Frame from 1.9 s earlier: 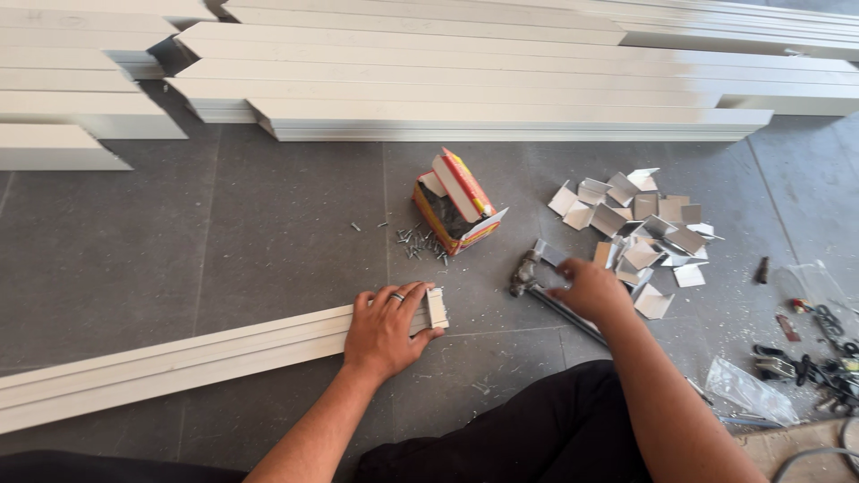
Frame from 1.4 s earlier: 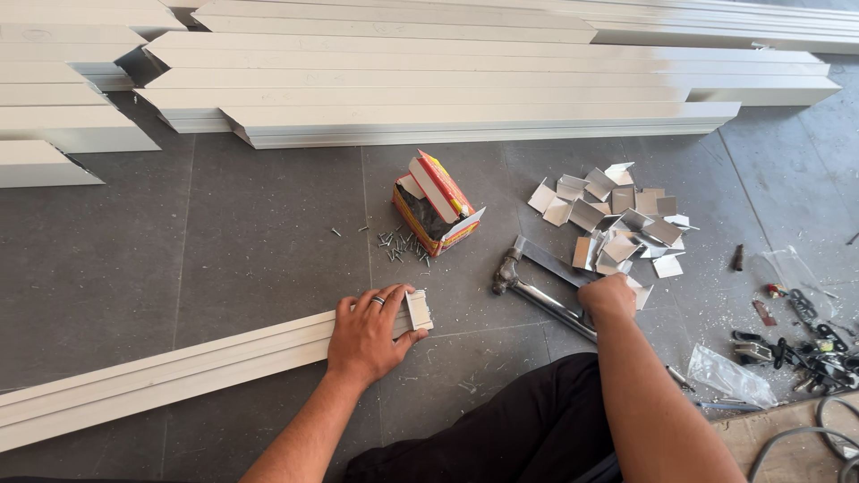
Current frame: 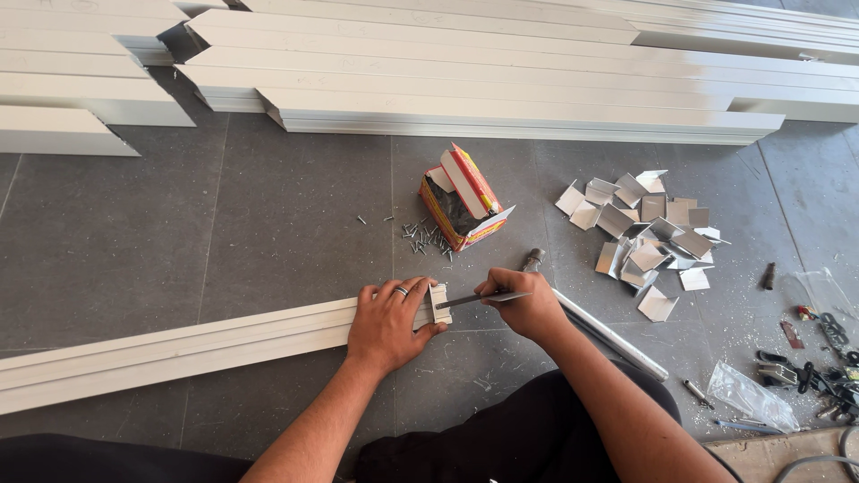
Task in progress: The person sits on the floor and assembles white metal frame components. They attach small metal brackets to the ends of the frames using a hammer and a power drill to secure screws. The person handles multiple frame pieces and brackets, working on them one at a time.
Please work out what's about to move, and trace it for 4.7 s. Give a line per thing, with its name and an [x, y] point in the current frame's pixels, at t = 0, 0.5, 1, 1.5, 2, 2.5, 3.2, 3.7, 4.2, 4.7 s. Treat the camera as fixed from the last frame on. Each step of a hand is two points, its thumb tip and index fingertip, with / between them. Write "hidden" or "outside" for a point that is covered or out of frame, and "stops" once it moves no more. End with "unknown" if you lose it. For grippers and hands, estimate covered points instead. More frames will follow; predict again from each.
right hand: [486, 301]/[490, 297] [479, 304]/[487, 302] [479, 302]/[487, 299] [480, 301]/[490, 297] [483, 296]/[487, 292] [484, 298]/[484, 289] [484, 291]/[482, 287] [476, 301]/[483, 297] [470, 308]/[461, 295] [459, 301]/[450, 292]

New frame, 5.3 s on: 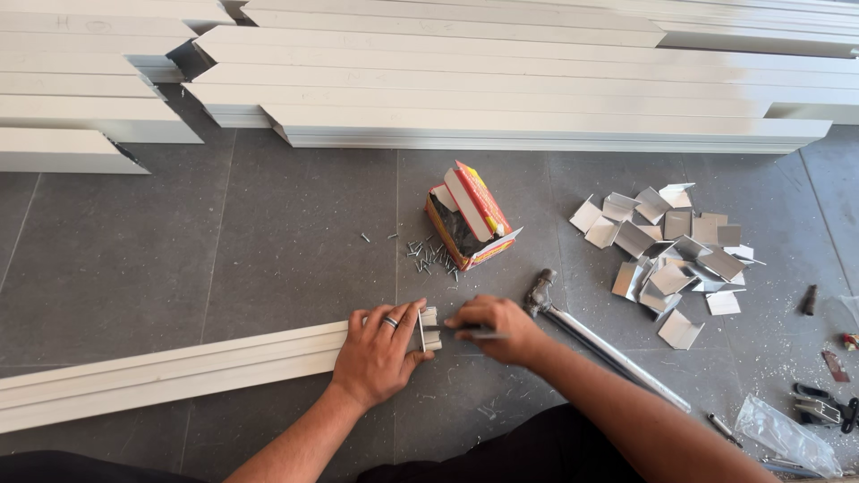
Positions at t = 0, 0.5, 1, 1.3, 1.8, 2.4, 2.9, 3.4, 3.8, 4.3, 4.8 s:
steel try square: [475, 333] [472, 321] [448, 334] [463, 319] [462, 321] [462, 324] [463, 326] [467, 327] [466, 326] [462, 326] [453, 324]
left hand: [433, 355]/[419, 300] [433, 358]/[418, 301] [431, 363]/[416, 298] [431, 357]/[417, 295] [427, 347]/[415, 308] [431, 338]/[422, 315] [429, 336]/[422, 314] [429, 337]/[422, 315] [430, 338]/[424, 317] stops
right hand: [460, 339]/[452, 325] [460, 332]/[456, 317] [460, 341]/[454, 325] [461, 332]/[457, 319] [460, 333]/[457, 318] [460, 335]/[458, 319] [464, 336]/[462, 318] [474, 330]/[468, 316] [483, 324]/[470, 319] [478, 326]/[471, 320] [553, 337]/[569, 288]

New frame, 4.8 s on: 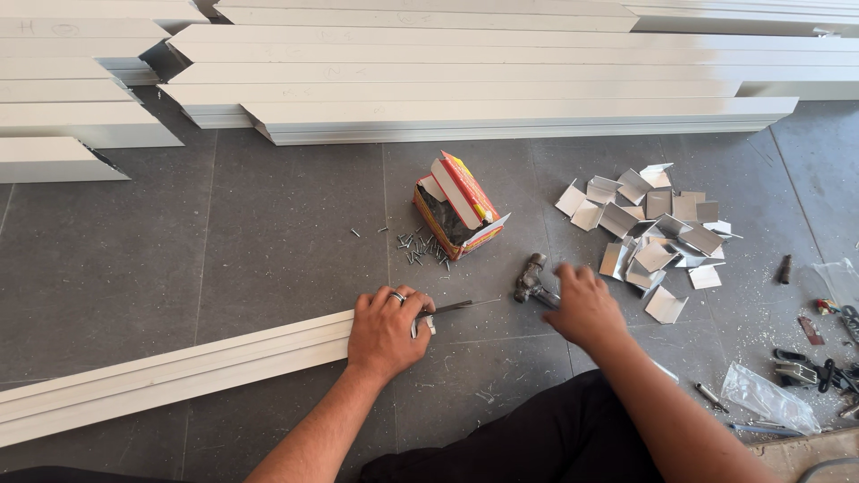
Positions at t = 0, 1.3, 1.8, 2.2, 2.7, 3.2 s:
hammer with metal handle: [585, 319] [557, 366] [560, 341] [584, 319] [511, 337] [529, 337]
left hand: [422, 324]/[425, 310] [421, 324]/[424, 305] [429, 336]/[420, 275] [429, 348]/[407, 293] stops
right hand: [546, 320]/[559, 273] [547, 310]/[531, 323] [532, 293]/[531, 301] [555, 284]/[554, 292] [502, 376]/[504, 334] [505, 349]/[507, 321]

